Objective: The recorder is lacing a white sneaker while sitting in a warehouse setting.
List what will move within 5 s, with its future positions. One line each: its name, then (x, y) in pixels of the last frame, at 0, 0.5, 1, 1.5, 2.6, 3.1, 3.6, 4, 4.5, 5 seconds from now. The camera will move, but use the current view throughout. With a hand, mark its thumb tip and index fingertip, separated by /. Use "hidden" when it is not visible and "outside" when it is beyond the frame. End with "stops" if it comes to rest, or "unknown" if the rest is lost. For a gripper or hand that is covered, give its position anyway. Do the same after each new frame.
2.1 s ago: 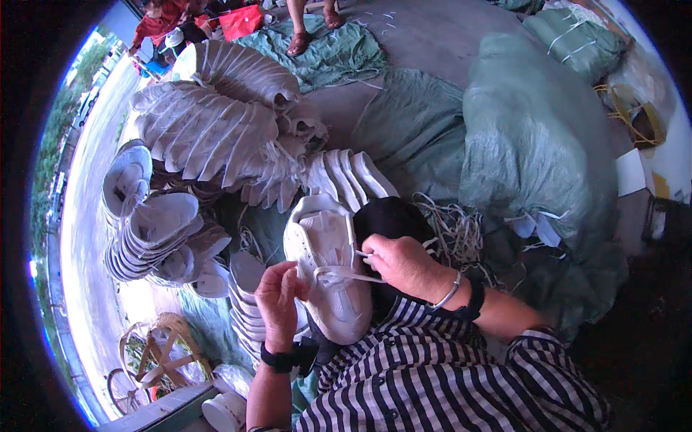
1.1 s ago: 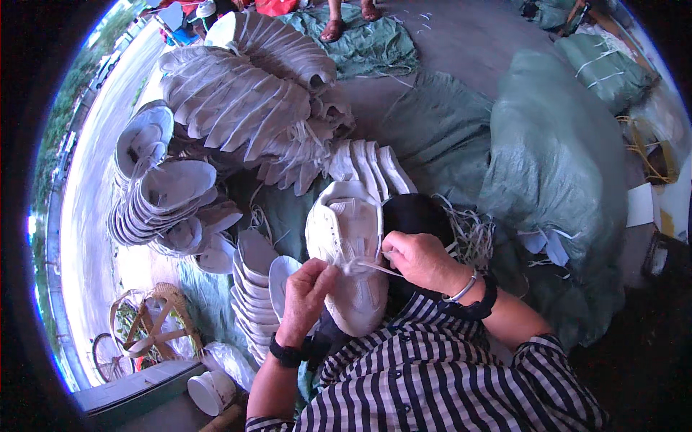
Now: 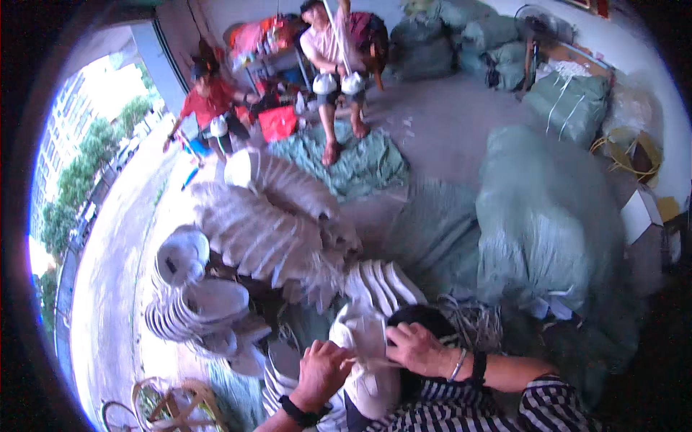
white sneaker: (365, 356) (360, 319) (353, 321) (364, 323) (359, 337) (362, 363) (364, 361) stops
white shoelace: (368, 363) hidden hidden hidden hidden (368, 354) (372, 357) (372, 356) (373, 357) (383, 353)
left hand: (350, 365)/(346, 359) (368, 348)/(374, 337) (368, 329)/(373, 325) (396, 346)/(394, 344) (357, 354)/(358, 353) (221, 341)/(227, 345) (284, 361)/(284, 354) (333, 359)/(334, 356) (340, 358)/(341, 353) (347, 365)/(339, 361)
right hand: (396, 356)/(398, 353) (398, 358)/(386, 350) (400, 353)/(392, 347) (406, 346)/(405, 337) (362, 370)/(357, 364) (428, 314)/(421, 321) (446, 302)/(440, 304) (405, 389)/(407, 385) (399, 341)/(395, 340) (451, 297)/(449, 300)

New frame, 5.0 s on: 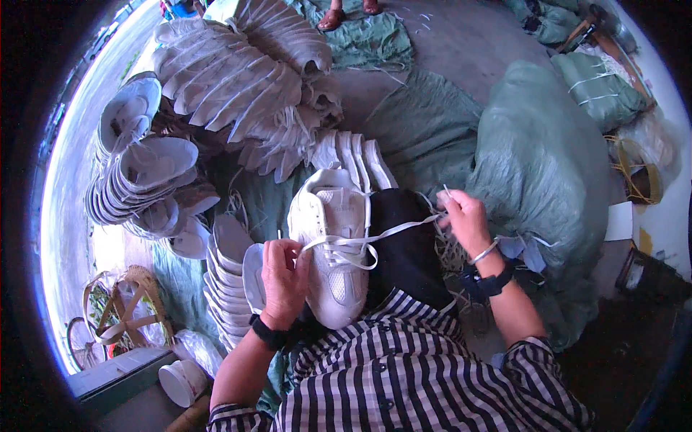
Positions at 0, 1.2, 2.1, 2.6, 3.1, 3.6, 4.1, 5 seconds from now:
white shoelace: (351, 244) (332, 246) (323, 237) (338, 245) (347, 256) (336, 257) (335, 255) (331, 251)
left hand: (304, 253)/(295, 247) (273, 221)/(276, 214) (220, 217)/(223, 206) (259, 256)/(261, 250) (308, 258)/(312, 255) (292, 256)/(295, 260) (301, 250)/(303, 258) (309, 246)/(315, 231)
right hand: (446, 196)/(441, 198) (368, 257)/(371, 251) (386, 237)/(375, 230) (439, 215)/(439, 213) (375, 229)/(374, 226) (361, 238)/(366, 236) (365, 239)/(362, 235) (354, 241)/(356, 237)

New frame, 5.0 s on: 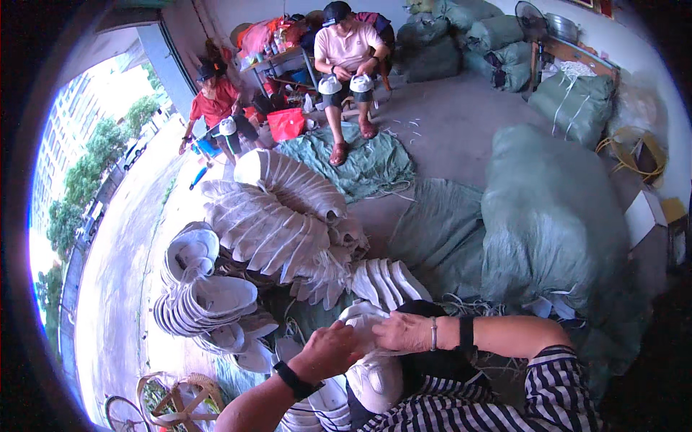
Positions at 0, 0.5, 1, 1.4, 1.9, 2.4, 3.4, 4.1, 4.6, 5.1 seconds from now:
white shoelace: (373, 354) (375, 355) (394, 341) (398, 345) (401, 344) (402, 344) (382, 353) (377, 352) (377, 346) (375, 345)
left hand: (355, 352)/(359, 341) (365, 348)/(368, 336) (358, 340)/(359, 334) (358, 348)/(356, 343) (367, 344)/(365, 339) (367, 344)/(369, 338) (428, 388)/(433, 377) (361, 343)/(360, 337) (363, 345)/(359, 344) (297, 330)/(312, 325)
right hand: (389, 344)/(390, 341) (396, 346)/(396, 343) (403, 278)/(400, 287) (400, 311)/(399, 313) (413, 308)/(406, 303) (415, 317)/(410, 314) (382, 331)/(383, 329) (381, 341)/(372, 334) (394, 343)/(396, 338) (405, 343)/(402, 342)

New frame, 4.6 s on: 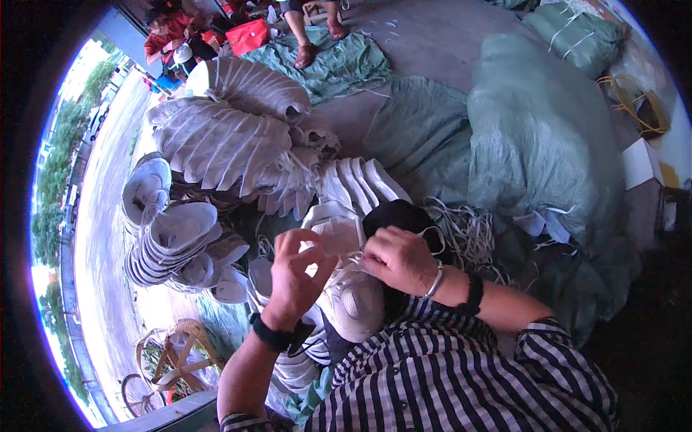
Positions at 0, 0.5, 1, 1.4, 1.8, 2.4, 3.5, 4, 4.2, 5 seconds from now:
left hand: (331, 260)/(326, 260) (252, 251)/(270, 242) (169, 273)/(173, 263) (153, 304)/(157, 292) (158, 297)/(160, 291) (136, 305)/(138, 294) (132, 314)/(133, 306) (214, 282)/(205, 261) (288, 263)/(280, 247) (299, 262)/(307, 268)
right hand: (369, 256)/(370, 250) (381, 256)/(379, 255) (384, 236)/(368, 236) (514, 165)/(511, 180) (573, 162)/(571, 169) (485, 190)/(476, 178) (444, 195)/(438, 189) (480, 203)/(473, 190) (390, 231)/(384, 221) (373, 250)/(370, 245)

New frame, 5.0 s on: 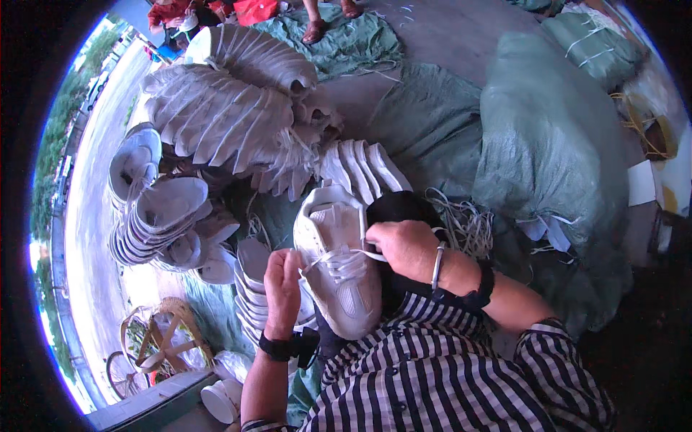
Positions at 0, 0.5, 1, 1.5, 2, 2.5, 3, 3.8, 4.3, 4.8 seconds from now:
white shoelace: (342, 259) (348, 261) (349, 258) (354, 257) (362, 255) (380, 249) (415, 211) (347, 215) (406, 183) (441, 214)
left hand: (293, 252)/(301, 258) (318, 262)/(322, 265) (323, 261)/(324, 267) (326, 251)/(321, 244) (316, 260)/(323, 242) (360, 258)/(359, 247) (317, 244)/(324, 227) (327, 258)/(319, 254) (321, 267)/(305, 262) (370, 238)/(371, 239)
right hand: (375, 244)/(372, 238) (376, 242)/(376, 240) (373, 241)/(380, 238) (375, 241)/(376, 238) (363, 221)/(362, 220) (373, 209)/(374, 203) (558, 90)/(542, 80) (353, 189)/(359, 185) (534, 96)/(531, 89) unknown

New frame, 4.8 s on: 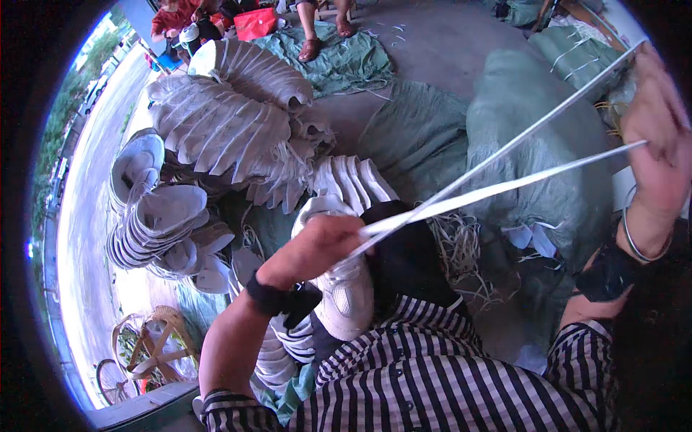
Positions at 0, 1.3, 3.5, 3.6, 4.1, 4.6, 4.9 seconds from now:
white sneaker: (336, 270) (333, 265) (331, 265) (331, 265) (331, 270) (326, 269) (338, 287)
white shoelace: (427, 210) (339, 255) (345, 235) (350, 205) (324, 263) (352, 190) (303, 252)
left hand: (363, 238)/(364, 240) (290, 253)/(296, 257) (298, 257)/(301, 242) (298, 259)/(299, 245) (303, 258)/(298, 247) (308, 246)/(307, 222) (336, 257)/(341, 251)

